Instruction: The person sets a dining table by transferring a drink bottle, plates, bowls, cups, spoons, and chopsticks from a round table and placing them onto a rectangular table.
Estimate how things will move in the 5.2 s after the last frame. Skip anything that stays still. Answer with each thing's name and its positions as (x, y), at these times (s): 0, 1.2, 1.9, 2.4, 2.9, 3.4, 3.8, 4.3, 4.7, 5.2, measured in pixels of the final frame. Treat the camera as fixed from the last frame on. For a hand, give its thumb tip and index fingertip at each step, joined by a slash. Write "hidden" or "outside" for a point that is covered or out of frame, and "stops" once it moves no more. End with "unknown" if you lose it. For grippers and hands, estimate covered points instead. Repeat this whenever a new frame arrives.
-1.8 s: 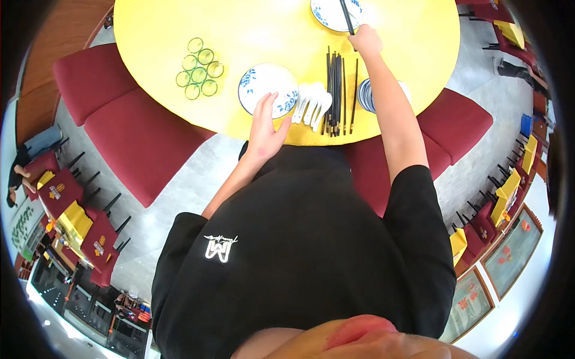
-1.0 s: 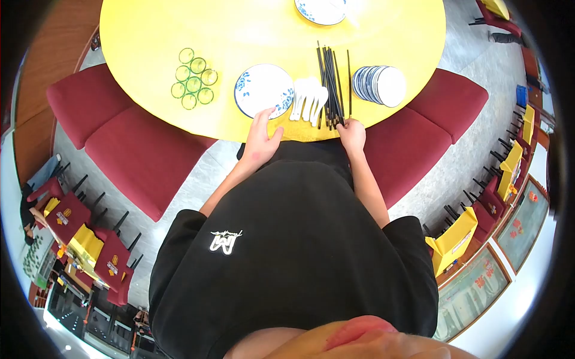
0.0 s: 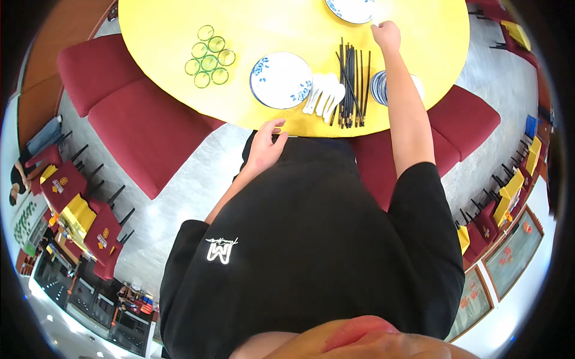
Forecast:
bunch of white ceramic spoons: (324, 95) (330, 91) (332, 91) (331, 90) (347, 124) (292, 169) (264, 165) (254, 159) (261, 165) (281, 183)
left hand: (284, 133)/(280, 121) (325, 104)/(315, 91) (324, 99)/(316, 96) (324, 100)/(325, 101) (331, 143)/(335, 141) (286, 183)/(291, 177) (262, 177)/(275, 166) (258, 174)/(268, 155) (270, 183)/(281, 169) (283, 190)/(286, 192)
right hand: (374, 29)/(379, 30) (323, 103)/(326, 106) (325, 103)/(325, 101) (320, 107)/(318, 105) (371, 122)/(380, 92) (312, 161)/(295, 148) (313, 162)/(300, 150) (267, 161)/(258, 128) (265, 166)/(253, 133) (267, 202)/(259, 178)

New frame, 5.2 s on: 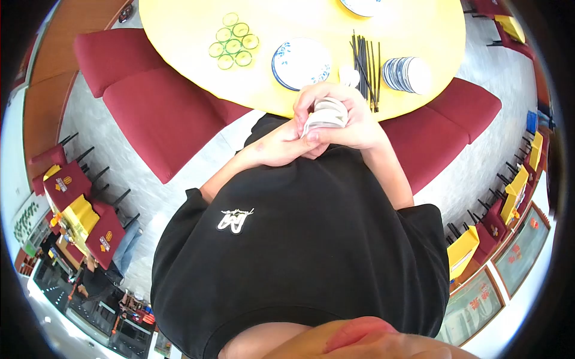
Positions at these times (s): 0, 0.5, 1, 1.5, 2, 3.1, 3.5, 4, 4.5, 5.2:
bunch of white ceramic spoons: (325, 116) (316, 111) (305, 100) (295, 98) (292, 97) (286, 94) (284, 94) (285, 92) (285, 80) (285, 121)
left hand: (323, 133)/(323, 141) (318, 134)/(314, 141) (307, 105)/(299, 129) (295, 102)/(292, 123) (294, 106)/(290, 123) (291, 103)/(281, 125) (288, 105)/(281, 122) (289, 102)/(280, 123) (292, 86)/(286, 101) (298, 152)/(304, 124)
right hand: (313, 133)/(306, 108) (291, 138)/(299, 114) (345, 84)/(343, 76) (341, 91)/(350, 92) (341, 89)/(347, 89) (336, 86)/(344, 88) (338, 85)/(346, 88) (340, 85)/(346, 89) (331, 82)/(327, 82) (295, 159)/(287, 161)

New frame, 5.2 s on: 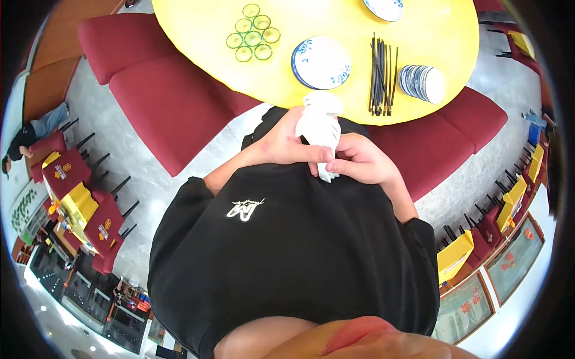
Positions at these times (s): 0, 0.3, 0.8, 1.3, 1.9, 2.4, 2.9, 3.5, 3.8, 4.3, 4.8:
bunch of white ceramic spoons: (320, 127) (318, 131) (329, 119) (353, 142) (358, 159) (364, 150) (361, 162) (356, 154) (374, 155) (343, 125) (334, 115)
left hand: (332, 160)/(337, 131) (333, 160)/(337, 134) (346, 140)/(349, 141) (353, 193)/(353, 175) (345, 188)/(366, 164) (359, 177)/(374, 152) (351, 182)/(371, 166) (349, 188)/(359, 171) (353, 179)/(367, 169) (355, 149)/(361, 145) (351, 138)/(336, 141)
right hand: (327, 166)/(318, 167) (323, 168)/(321, 164) (339, 161)/(353, 164) (349, 178)/(337, 141) (351, 191)/(342, 160) (342, 167)/(361, 123) (340, 201)/(357, 131) (339, 177)/(341, 149) (353, 169)/(362, 157) (330, 96)/(331, 88) (364, 92)/(339, 66)

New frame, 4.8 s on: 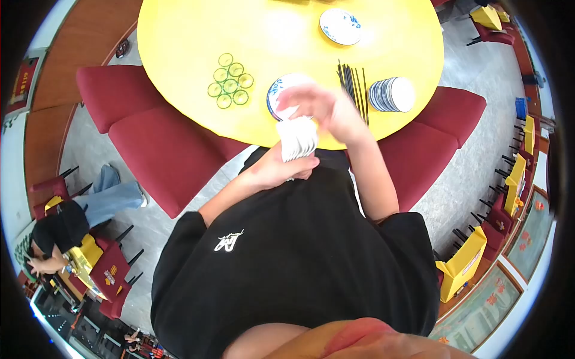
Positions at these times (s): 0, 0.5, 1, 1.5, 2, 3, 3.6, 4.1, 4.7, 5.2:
bunch of white ceramic spoons: (297, 142) (258, 164) (235, 145) (235, 150) (287, 127) (326, 111) (324, 109) (326, 117) stops
blue-and-white floral plate: (341, 27) (341, 28) (297, 91) (294, 97) stops
left hand: (316, 160)/(303, 164) (277, 167)/(272, 171) (249, 152)/(246, 150) (250, 156)/(247, 156) (299, 143)/(295, 142) (331, 130)/(320, 119) (328, 127)/(315, 108) (326, 136)/(318, 117) (269, 184)/(267, 183) (279, 249)/(280, 252)
right hand: (309, 115)/(289, 98) (343, 39)/(348, 41) (318, 99)/(322, 87) (313, 107)/(314, 97) (303, 115)/(305, 100) (321, 107)/(329, 103) (321, 109)/(336, 95) (332, 114)/(347, 94) outside outside

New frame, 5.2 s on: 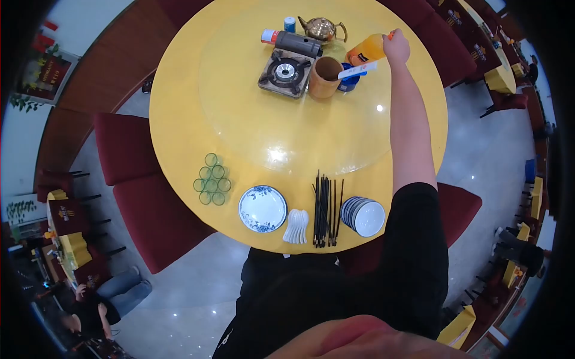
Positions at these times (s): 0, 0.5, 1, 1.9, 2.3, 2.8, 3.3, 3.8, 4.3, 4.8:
orange drink bottle: (368, 50) (462, 147) outside outside outside outside (450, 352) (460, 349) (467, 344) (466, 342)
left hand: (236, 319)/(238, 321) (218, 289)/(220, 289) outside outside outside outside (460, 345)/(458, 345) (466, 342)/(463, 342) (472, 329)/(471, 325) (461, 327)/(459, 325)
right hand: (384, 35)/(391, 35) (476, 147)/(486, 145) outside outside outside outside outside (463, 355)/(462, 354) (469, 344)/(468, 344) (470, 343)/(468, 346)

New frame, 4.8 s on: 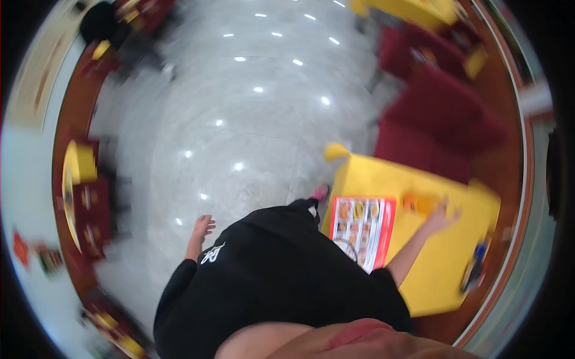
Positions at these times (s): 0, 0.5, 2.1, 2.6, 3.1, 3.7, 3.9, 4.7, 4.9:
blue-and-white floral plate: (78, 237) (78, 237) (78, 237) (78, 237) (78, 237) (81, 236) (81, 237) (82, 265) (87, 265)
stack of blue-and-white plates: (79, 237) (79, 237) (79, 237) (79, 237) (79, 237) (81, 236) (81, 237) (83, 265) (88, 265)
left hand: (210, 216)/(211, 217) (211, 264)/(213, 262) (141, 273)/(144, 272) (130, 284)/(133, 284) (111, 282)/(113, 282) (79, 239)/(83, 239) (80, 239)/(83, 239) (79, 262)/(82, 259) (85, 263)/(89, 259)
right hand: (445, 198)/(455, 206) (209, 156)/(210, 145) (114, 218)/(116, 216) (99, 254)/(101, 253) (84, 253)/(85, 253) (77, 233)/(80, 230) (78, 235)/(80, 232) (81, 266)/(84, 265) (86, 268)/(90, 268)

